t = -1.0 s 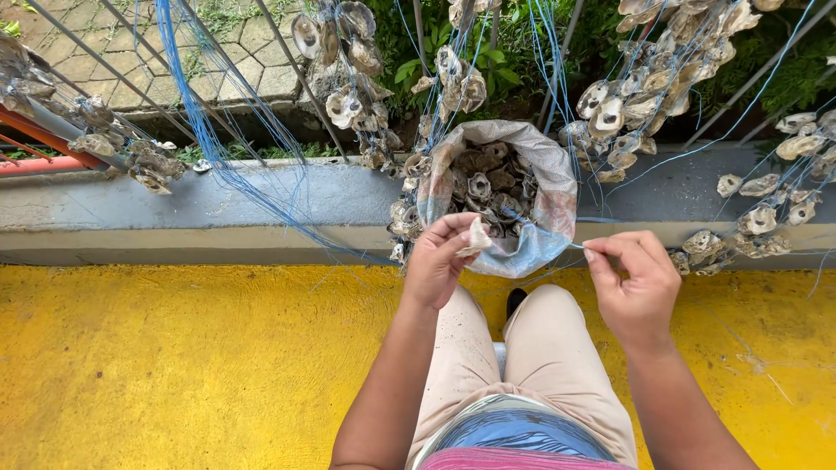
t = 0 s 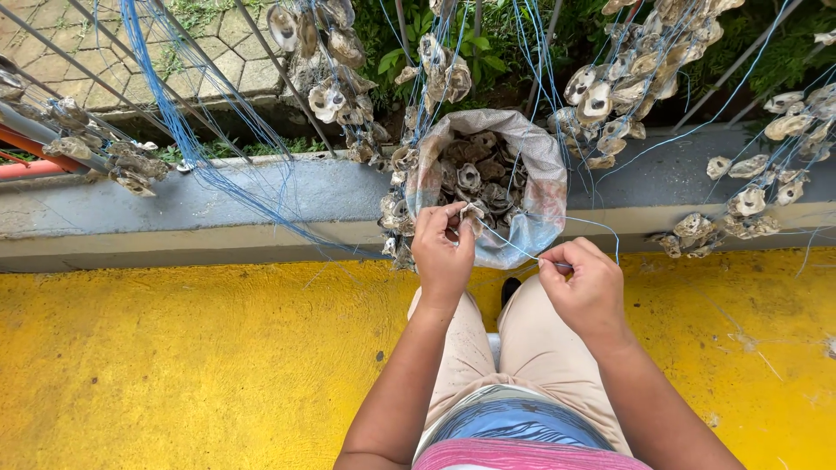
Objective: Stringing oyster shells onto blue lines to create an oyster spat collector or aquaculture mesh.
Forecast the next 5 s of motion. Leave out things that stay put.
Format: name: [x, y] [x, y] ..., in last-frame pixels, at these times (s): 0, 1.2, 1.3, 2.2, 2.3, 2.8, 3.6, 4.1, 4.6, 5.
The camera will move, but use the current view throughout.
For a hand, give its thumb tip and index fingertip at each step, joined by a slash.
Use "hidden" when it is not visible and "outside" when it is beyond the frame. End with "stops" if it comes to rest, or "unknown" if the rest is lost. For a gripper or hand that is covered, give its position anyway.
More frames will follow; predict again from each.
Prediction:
blue stringing line: [538, 258] [577, 248] [591, 271] [581, 257] [582, 258] [596, 260] [594, 253] [594, 251] [568, 313] [600, 250]
small white oyster shell: [470, 217] [491, 232] [491, 233] hidden hidden hidden hidden hidden hidden hidden
small white oyster shell: hidden hidden hidden [463, 198] [465, 195] [507, 213] [510, 212] [501, 223] hidden hidden
left hand: [466, 219]/[464, 204] [485, 234]/[480, 219] [487, 235]/[482, 219] [456, 196]/[459, 187] [457, 193]/[461, 185] [504, 216]/[500, 201] [507, 217]/[504, 204] [499, 226]/[495, 216] [493, 221]/[499, 204] [507, 262]/[507, 256]
right hand: [544, 261]/[546, 258] [512, 237]/[512, 233] [511, 231]/[514, 226] [595, 217]/[596, 217] [608, 221]/[610, 222] [524, 223]/[533, 225] [516, 222]/[525, 226] [513, 224]/[522, 226] [560, 236]/[560, 235] [519, 270]/[523, 269]

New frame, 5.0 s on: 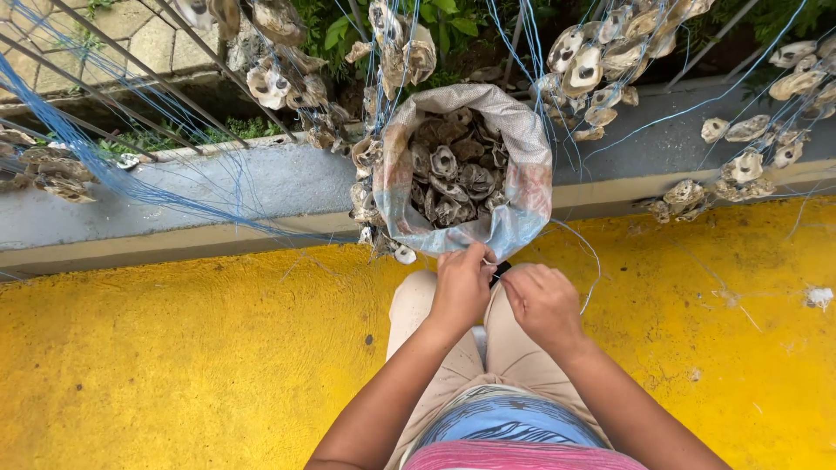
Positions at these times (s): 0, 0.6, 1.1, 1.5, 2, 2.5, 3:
blue stringing line: [592, 253] [563, 209] [561, 210] [562, 208] [559, 204] [561, 204] [585, 220]
large oval oyster shell: hidden hidden hidden hidden hidden [473, 215] [454, 242]
left hand: [492, 266]/[491, 260] [474, 188]/[485, 178] [449, 179]/[449, 176] [428, 184]/[426, 186] [481, 176]/[481, 178] [459, 214]/[469, 214] [436, 240]/[455, 208]
right hand: [505, 278]/[509, 277] [551, 239]/[554, 236] [562, 235]/[564, 234] [557, 232]/[560, 231] [565, 227]/[567, 224] [494, 232]/[492, 226] [492, 260]/[492, 252]

